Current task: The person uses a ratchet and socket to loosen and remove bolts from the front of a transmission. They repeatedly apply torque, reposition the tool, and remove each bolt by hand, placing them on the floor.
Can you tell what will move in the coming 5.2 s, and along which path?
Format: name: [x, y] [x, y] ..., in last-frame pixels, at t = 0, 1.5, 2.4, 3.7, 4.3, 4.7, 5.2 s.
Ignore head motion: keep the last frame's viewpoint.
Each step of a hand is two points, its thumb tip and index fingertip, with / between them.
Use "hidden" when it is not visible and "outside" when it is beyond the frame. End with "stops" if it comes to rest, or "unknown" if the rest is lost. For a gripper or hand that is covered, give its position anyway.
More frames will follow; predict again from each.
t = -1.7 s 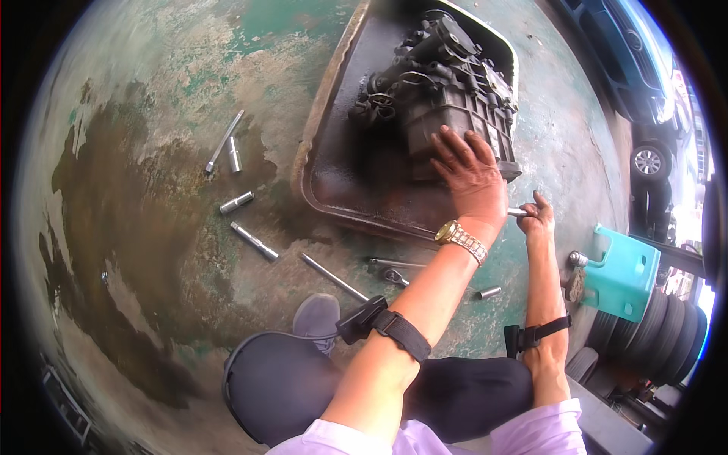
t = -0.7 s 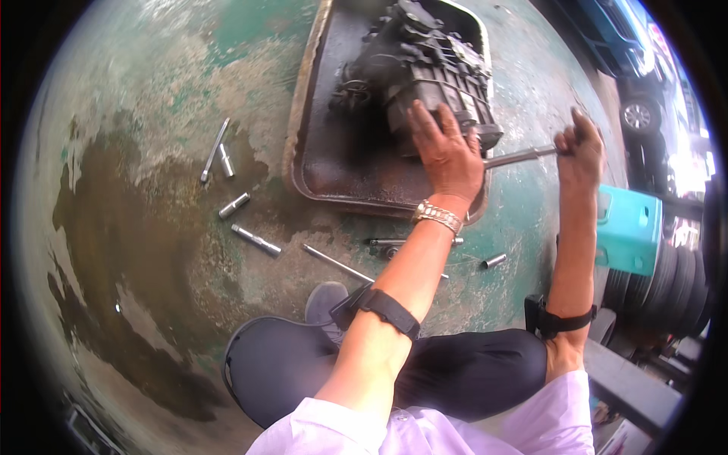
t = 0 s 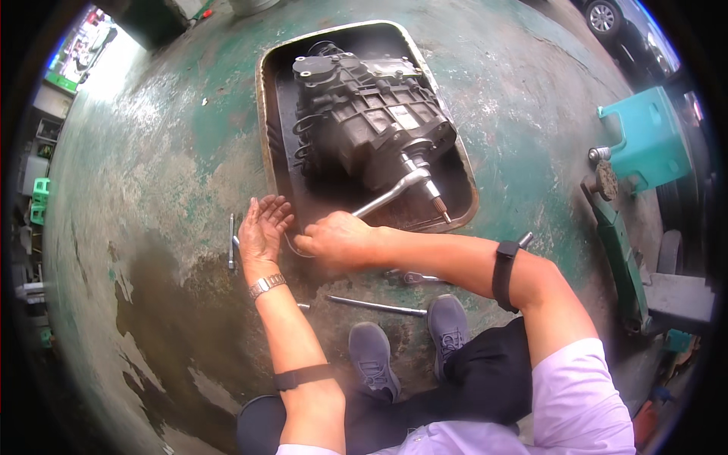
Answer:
long chrome ratchet wrench with socket: [370, 207] [506, 142] [475, 164] [472, 163] [475, 160] [481, 158] [485, 156]
left hand: [253, 196]/[273, 196] [377, 163]/[385, 170] [448, 175]/[444, 173] [446, 178]/[437, 166] [446, 176]/[433, 160] [458, 177]/[440, 159] [460, 173]/[442, 155]
right hand: [321, 259]/[317, 247] [575, 89]/[549, 99] [536, 147]/[514, 145] [521, 140]/[504, 141] [521, 132]/[506, 134] [523, 126]/[517, 136] [512, 121]/[522, 136]

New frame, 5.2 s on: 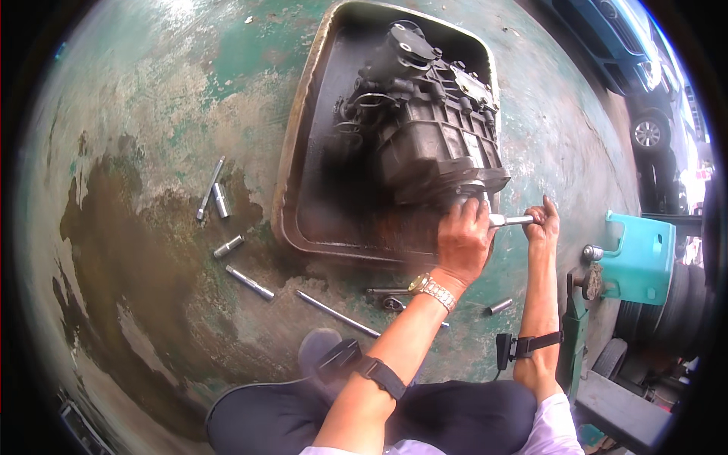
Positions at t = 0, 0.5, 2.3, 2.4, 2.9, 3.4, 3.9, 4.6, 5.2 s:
long chrome ratchet wrench with socket: [514, 220] [516, 218] [432, 227] [432, 224] [475, 220] [532, 209] [505, 214] [462, 221] [536, 220]
left hand: [493, 229]/[487, 205] [495, 228]/[487, 204] [447, 249]/[433, 224] [432, 252]/[421, 230] [416, 229]/[412, 219] [408, 220]/[408, 219] [417, 212]/[417, 213] [403, 216]/[402, 216] [410, 211]/[410, 215]
right hand: [545, 196]/[548, 214] [546, 195]/[548, 212] [360, 236]/[369, 233] [359, 239]/[369, 235] [405, 207]/[415, 203] [592, 175]/[568, 175] [485, 165]/[480, 160] [388, 222]/[403, 215] [595, 180]/[573, 185]

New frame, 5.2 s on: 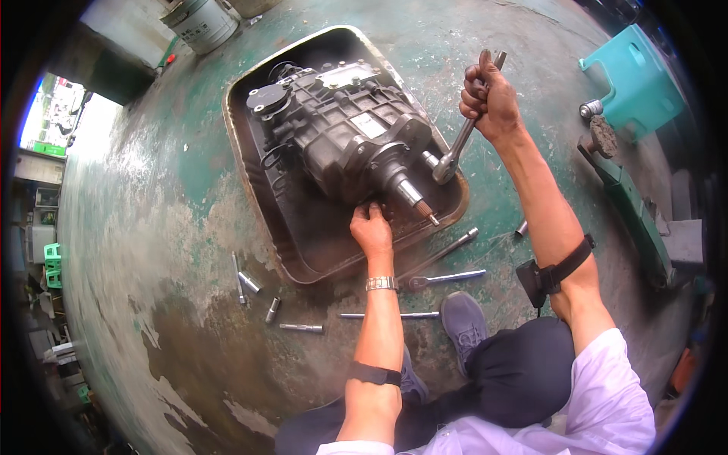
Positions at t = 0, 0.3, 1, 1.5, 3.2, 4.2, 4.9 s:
long chrome ratchet wrench with socket: [465, 132] [479, 142] [443, 167] [446, 172] [451, 178] [448, 174] [441, 170]
left hand: [373, 203]/[377, 205] [380, 199]/[385, 200] [394, 191]/[395, 183] [396, 190]/[395, 184] [395, 194]/[389, 186] [392, 195]/[390, 188] [390, 194]/[394, 183]
right hand: [486, 50]/[472, 74] [506, 74]/[493, 95] [489, 111]/[469, 125] [487, 128]/[475, 139] [502, 135]/[493, 143] [492, 131]/[478, 134] [485, 118]/[475, 123]

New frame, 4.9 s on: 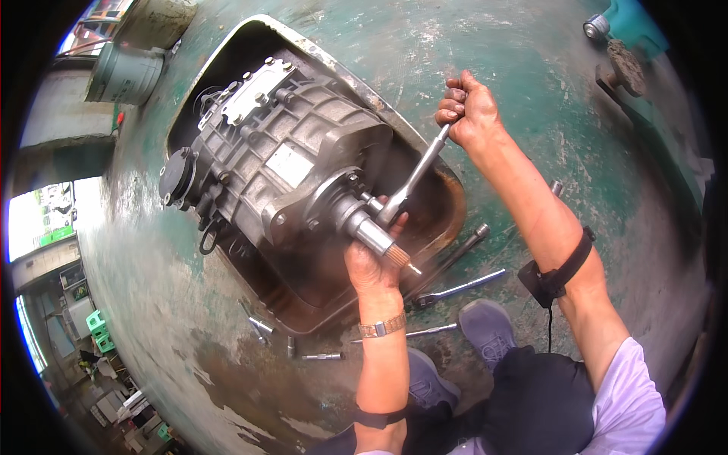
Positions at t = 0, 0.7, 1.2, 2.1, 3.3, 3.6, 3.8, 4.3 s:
long chrome ratchet wrench with socket: [421, 167] [448, 147] [473, 120] [447, 126] [420, 175] [415, 155] [418, 157] [419, 147]
left hand: [361, 222]/[363, 204] [401, 185]/[408, 189] [411, 183]/[424, 194] [413, 178]/[424, 182] [346, 211]/[373, 190] [343, 212]/[367, 195] [345, 211]/[369, 196] [351, 211]/[373, 196]
right hand: [466, 72]/[454, 83] [464, 57]/[465, 77] [472, 55]/[483, 71] [423, 10]/[459, 42] [453, 49]/[435, 94] [434, 42]/[421, 69] [440, 65]/[428, 80] [428, 57]/[418, 67]

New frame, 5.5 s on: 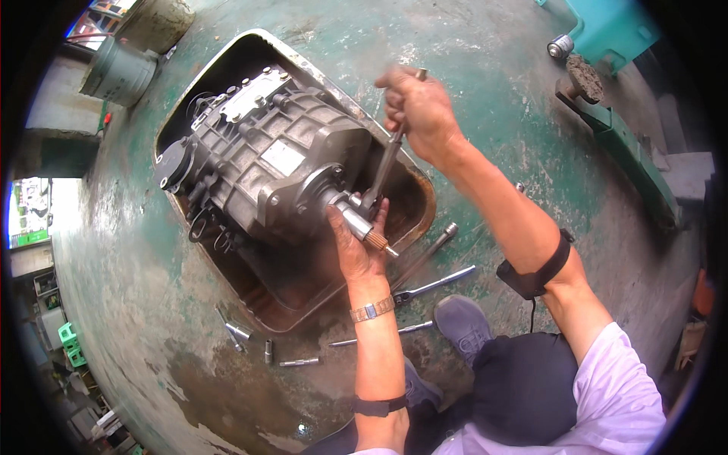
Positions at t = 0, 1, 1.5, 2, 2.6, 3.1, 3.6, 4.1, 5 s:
long chrome ratchet wrench with socket: [389, 157] [401, 162] [406, 164] [403, 169] [399, 189] [398, 188] [393, 187] [395, 190] [383, 275]
left hand: [327, 211]/[346, 194] [326, 214]/[354, 192] [319, 218]/[353, 189] [339, 217]/[356, 200] [340, 229]/[341, 220] [336, 226]/[339, 221] [332, 223]/[338, 223] [335, 223]/[337, 220] [319, 243]/[328, 244]
right hand: [386, 73]/[374, 92] [295, 150]/[294, 161] [439, 82]/[425, 91] [426, 74]/[407, 90] [432, 122]/[425, 127] [429, 132]/[428, 133] [423, 132]/[425, 131] [425, 135]/[426, 133] [434, 282]/[442, 273]

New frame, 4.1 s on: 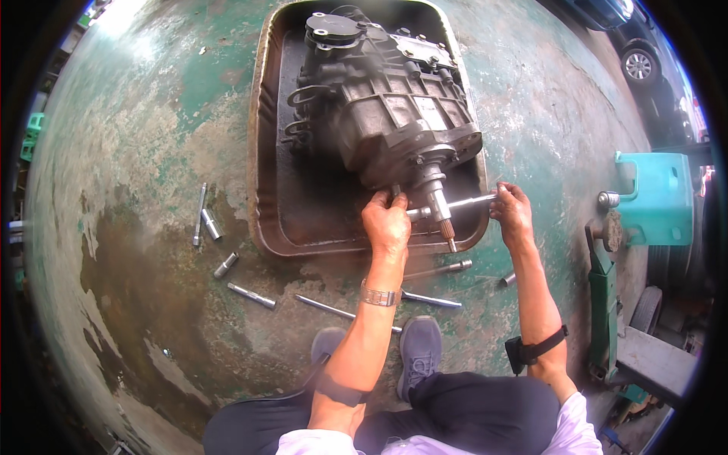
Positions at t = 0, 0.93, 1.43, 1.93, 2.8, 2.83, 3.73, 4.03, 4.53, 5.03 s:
long chrome ratchet wrench with socket: [457, 205] [429, 260] [453, 188] [444, 179] [475, 171] [476, 172] [467, 181] [464, 188] [471, 168] [473, 181]
left hand: [402, 194]/[402, 193] [380, 198]/[384, 205] [401, 190]/[412, 189] [400, 192]/[408, 188] [404, 175]/[413, 175] [405, 175]/[413, 173] [391, 179]/[416, 193] [398, 186]/[407, 194] [382, 191]/[399, 199] [384, 186]/[395, 187]
right hand: [500, 185]/[497, 184] [484, 286]/[487, 284] [482, 167]/[480, 160] [466, 149]/[463, 147] [528, 119]/[514, 107] [526, 117]/[511, 103] [523, 102]/[507, 111] [517, 111]/[506, 132] [559, 103]/[478, 81] [609, 157]/[563, 120]

